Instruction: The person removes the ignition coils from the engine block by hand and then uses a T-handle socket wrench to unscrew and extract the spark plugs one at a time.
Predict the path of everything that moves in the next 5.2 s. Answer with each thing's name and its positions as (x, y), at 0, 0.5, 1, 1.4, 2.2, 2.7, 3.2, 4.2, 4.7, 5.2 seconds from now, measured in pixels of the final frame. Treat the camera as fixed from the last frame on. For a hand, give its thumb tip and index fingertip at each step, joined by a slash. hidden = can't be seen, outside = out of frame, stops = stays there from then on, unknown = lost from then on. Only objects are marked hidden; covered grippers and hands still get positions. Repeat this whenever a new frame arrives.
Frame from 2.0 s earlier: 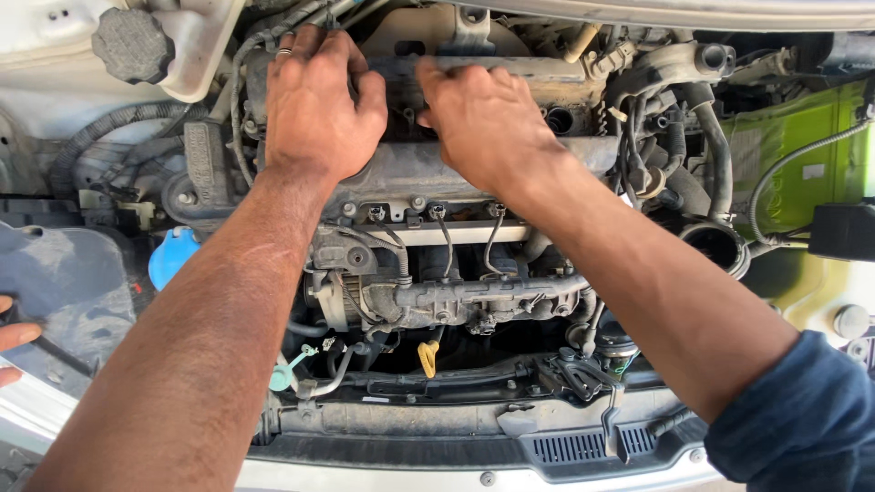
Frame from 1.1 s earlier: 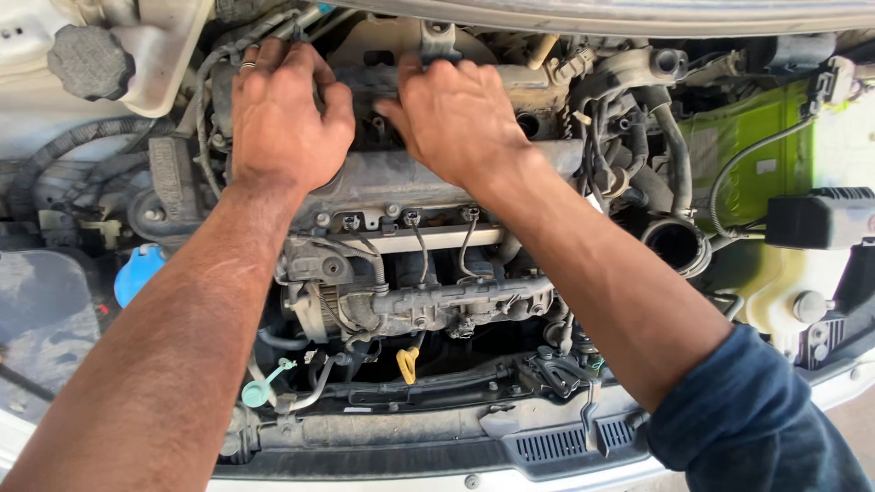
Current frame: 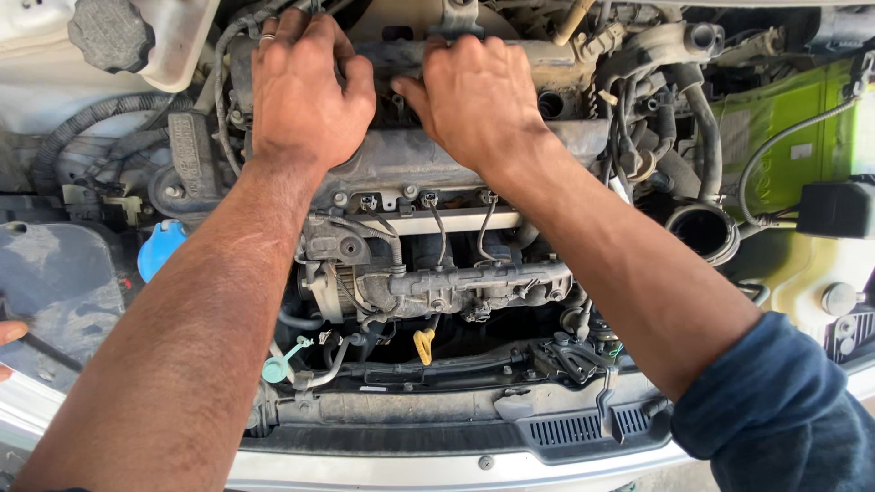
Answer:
right hand: (395, 81)/(449, 79) (474, 107)/(417, 77) (401, 107)/(422, 47) (415, 86)/(438, 80) (469, 101)/(412, 70) (483, 103)/(418, 66) (391, 88)/(445, 86) (475, 103)/(412, 63) (397, 116)/(437, 42) (394, 96)/(448, 82)

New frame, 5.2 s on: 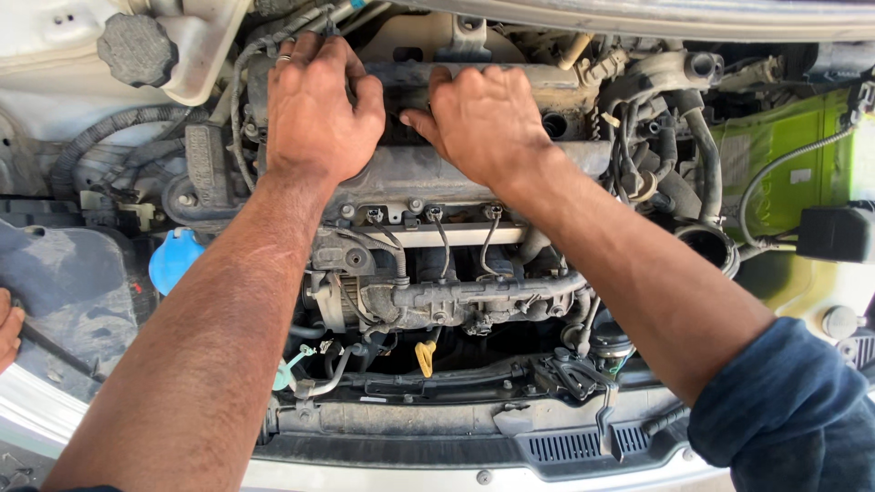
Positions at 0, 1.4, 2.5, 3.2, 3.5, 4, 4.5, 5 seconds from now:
right hand: (404, 116)/(456, 103) (401, 115)/(453, 113) (423, 125)/(420, 80) (468, 129)/(428, 103) (411, 121)/(442, 97) (465, 118)/(432, 100) (412, 102)/(439, 101) (417, 131)/(433, 106)

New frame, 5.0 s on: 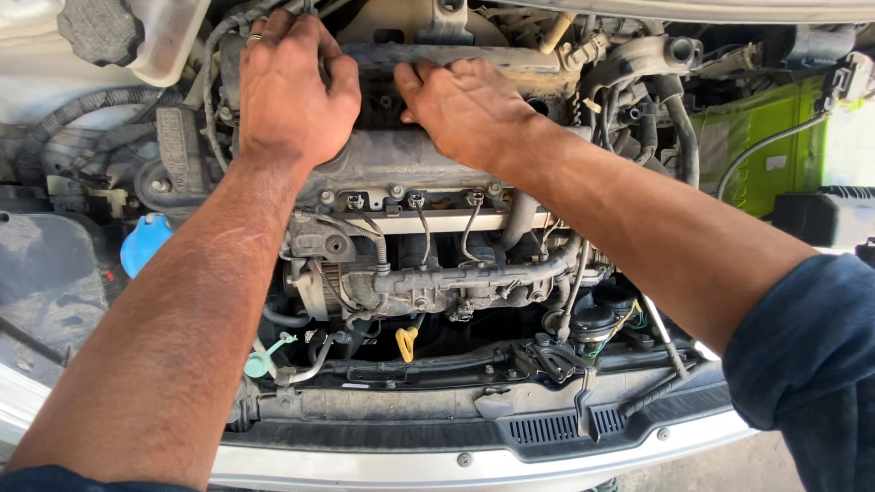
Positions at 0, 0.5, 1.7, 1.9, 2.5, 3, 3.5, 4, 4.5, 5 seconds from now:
metal spark plug socket: hidden hidden (503, 92) (491, 82) (485, 92) (480, 92) stops
right hand: (396, 111)/(412, 85) (404, 94)/(425, 81) (522, 91)/(516, 58) (564, 87)/(493, 53) (488, 97)/(504, 93) (509, 94)/(488, 90) (475, 119)/(486, 60) (444, 82)/(512, 123) (462, 87)/(488, 76) (476, 103)/(476, 62)

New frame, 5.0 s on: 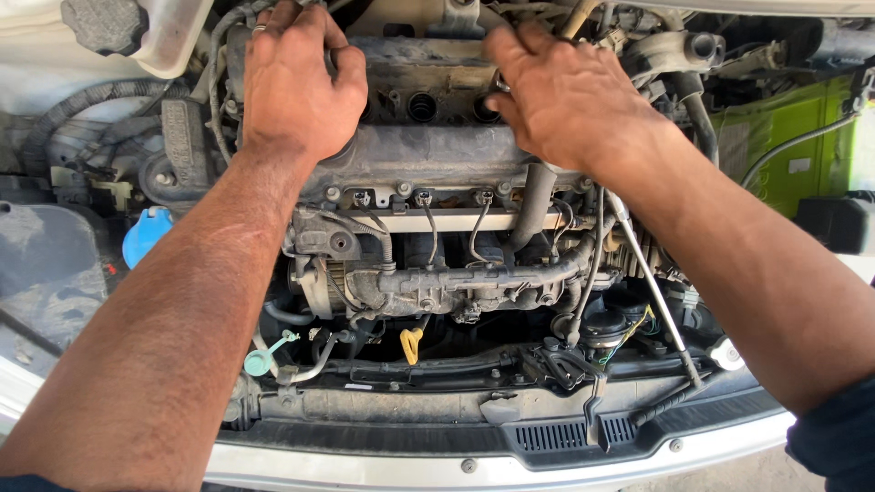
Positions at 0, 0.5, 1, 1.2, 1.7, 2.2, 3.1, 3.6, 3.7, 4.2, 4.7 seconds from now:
right hand: (492, 101)/(493, 59) (475, 78)/(527, 100) (496, 93)/(503, 92) (478, 118)/(494, 62) (474, 83)/(531, 89) (517, 91)/(499, 84) (479, 108)/(500, 65) (487, 91)/(537, 104) (495, 108)/(522, 64) (476, 85)/(513, 63) (502, 99)/(492, 74)

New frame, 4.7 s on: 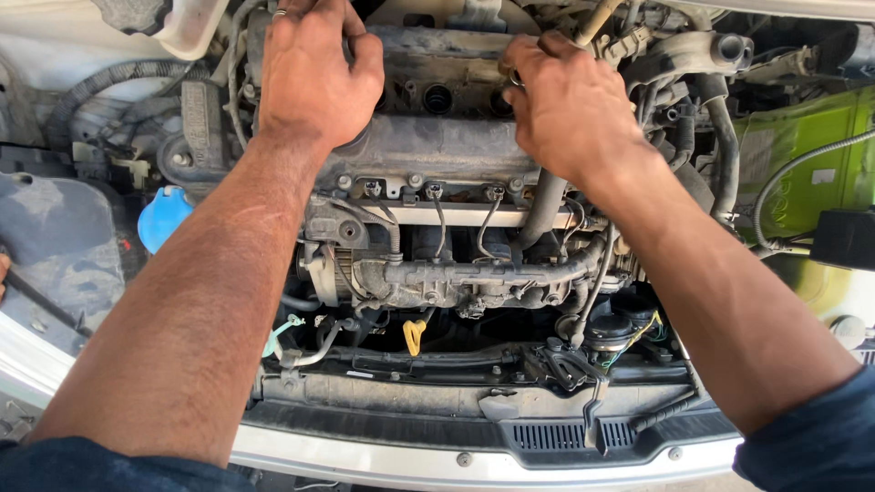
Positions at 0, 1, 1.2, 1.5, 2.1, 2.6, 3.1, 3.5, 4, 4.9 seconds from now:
right hand: (519, 95)/(510, 69) (485, 95)/(518, 90) (497, 112)/(507, 80) (484, 102)/(519, 65) (502, 88)/(521, 83) (545, 105)/(511, 66) (486, 89)/(529, 61) (490, 90)/(537, 90) (484, 96)/(524, 90) (484, 99)/(528, 92)

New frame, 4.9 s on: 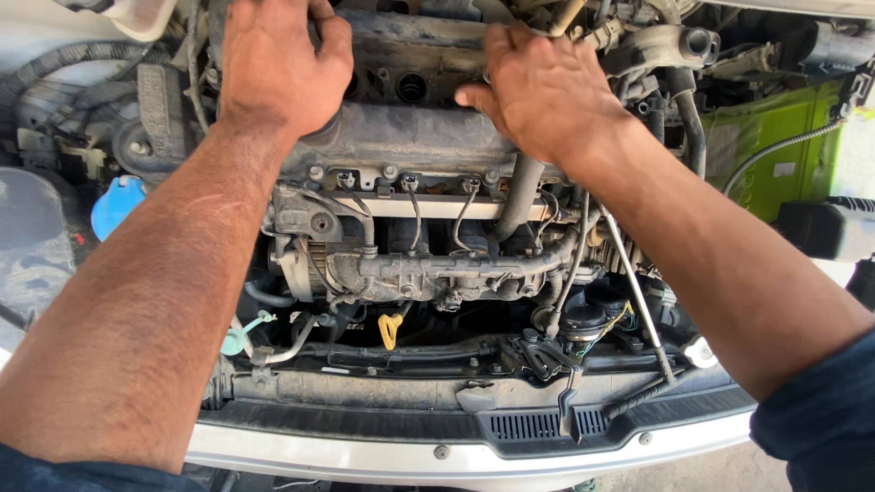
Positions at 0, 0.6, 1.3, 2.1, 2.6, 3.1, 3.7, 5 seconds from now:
right hand: (459, 84)/(504, 78) (460, 79)/(501, 75) (457, 86)/(505, 84) (467, 76)/(488, 71) (502, 72)/(483, 58) (487, 83)/(489, 48) (485, 81)/(485, 78) (514, 89)/(486, 60)

